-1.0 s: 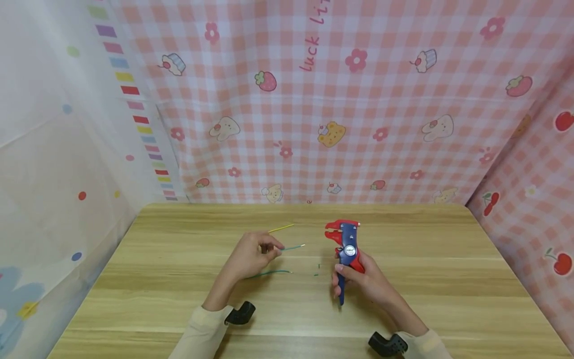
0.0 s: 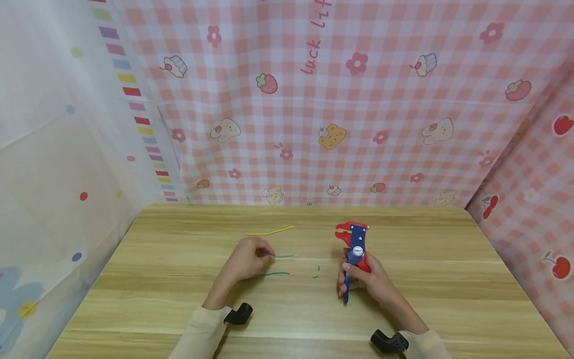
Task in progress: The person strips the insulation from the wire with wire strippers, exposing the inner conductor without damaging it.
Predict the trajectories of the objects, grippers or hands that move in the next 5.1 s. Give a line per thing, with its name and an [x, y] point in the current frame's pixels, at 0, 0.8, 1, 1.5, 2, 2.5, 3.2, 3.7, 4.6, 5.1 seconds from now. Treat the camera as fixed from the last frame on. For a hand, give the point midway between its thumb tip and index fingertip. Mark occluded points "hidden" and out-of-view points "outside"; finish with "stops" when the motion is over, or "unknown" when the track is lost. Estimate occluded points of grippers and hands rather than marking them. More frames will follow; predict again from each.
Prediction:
yellow wire: [271, 232] [271, 232] [271, 232] [271, 232] [275, 231] [279, 234] [281, 245] [284, 244] [285, 248] [290, 248]
left hand: [273, 255] [275, 252] [276, 249] [277, 234] [280, 229] [279, 234] [284, 243] [286, 244] [289, 247] [293, 247]
right hand: [338, 253] [339, 254] [340, 253] [340, 254] [339, 254] [340, 254] [339, 255] [335, 256] [332, 261] [331, 263]

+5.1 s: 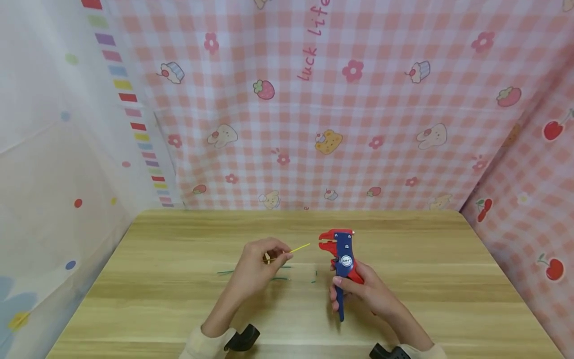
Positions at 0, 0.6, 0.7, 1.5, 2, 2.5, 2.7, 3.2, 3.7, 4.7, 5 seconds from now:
red and blue wire stripper: [344, 261] [349, 267] [349, 268] [339, 275] [336, 277] stops
right hand: [328, 267] [331, 272] [331, 273] [323, 282] [321, 284] [320, 285] [320, 285] stops

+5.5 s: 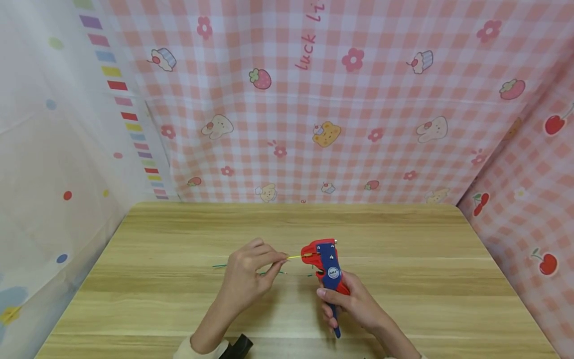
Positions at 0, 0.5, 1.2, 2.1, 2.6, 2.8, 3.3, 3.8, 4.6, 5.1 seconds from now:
red and blue wire stripper: [332, 273] [335, 269] [333, 270] [345, 261] [351, 259] [352, 259] [357, 257] [364, 256] [368, 256] [363, 258]
yellow wire: [286, 258] [287, 258] [283, 254] [269, 246] [260, 247] [259, 247] [255, 249] [254, 249] [261, 245] [265, 248]
left hand: [285, 257] [285, 256] [283, 254] [269, 246] [262, 244] [261, 245] [258, 245] [256, 245] [260, 243] [263, 246]
right hand: [315, 285] [315, 281] [315, 281] [327, 270] [331, 263] [332, 263] [338, 261] [345, 263] [352, 263] [356, 268]

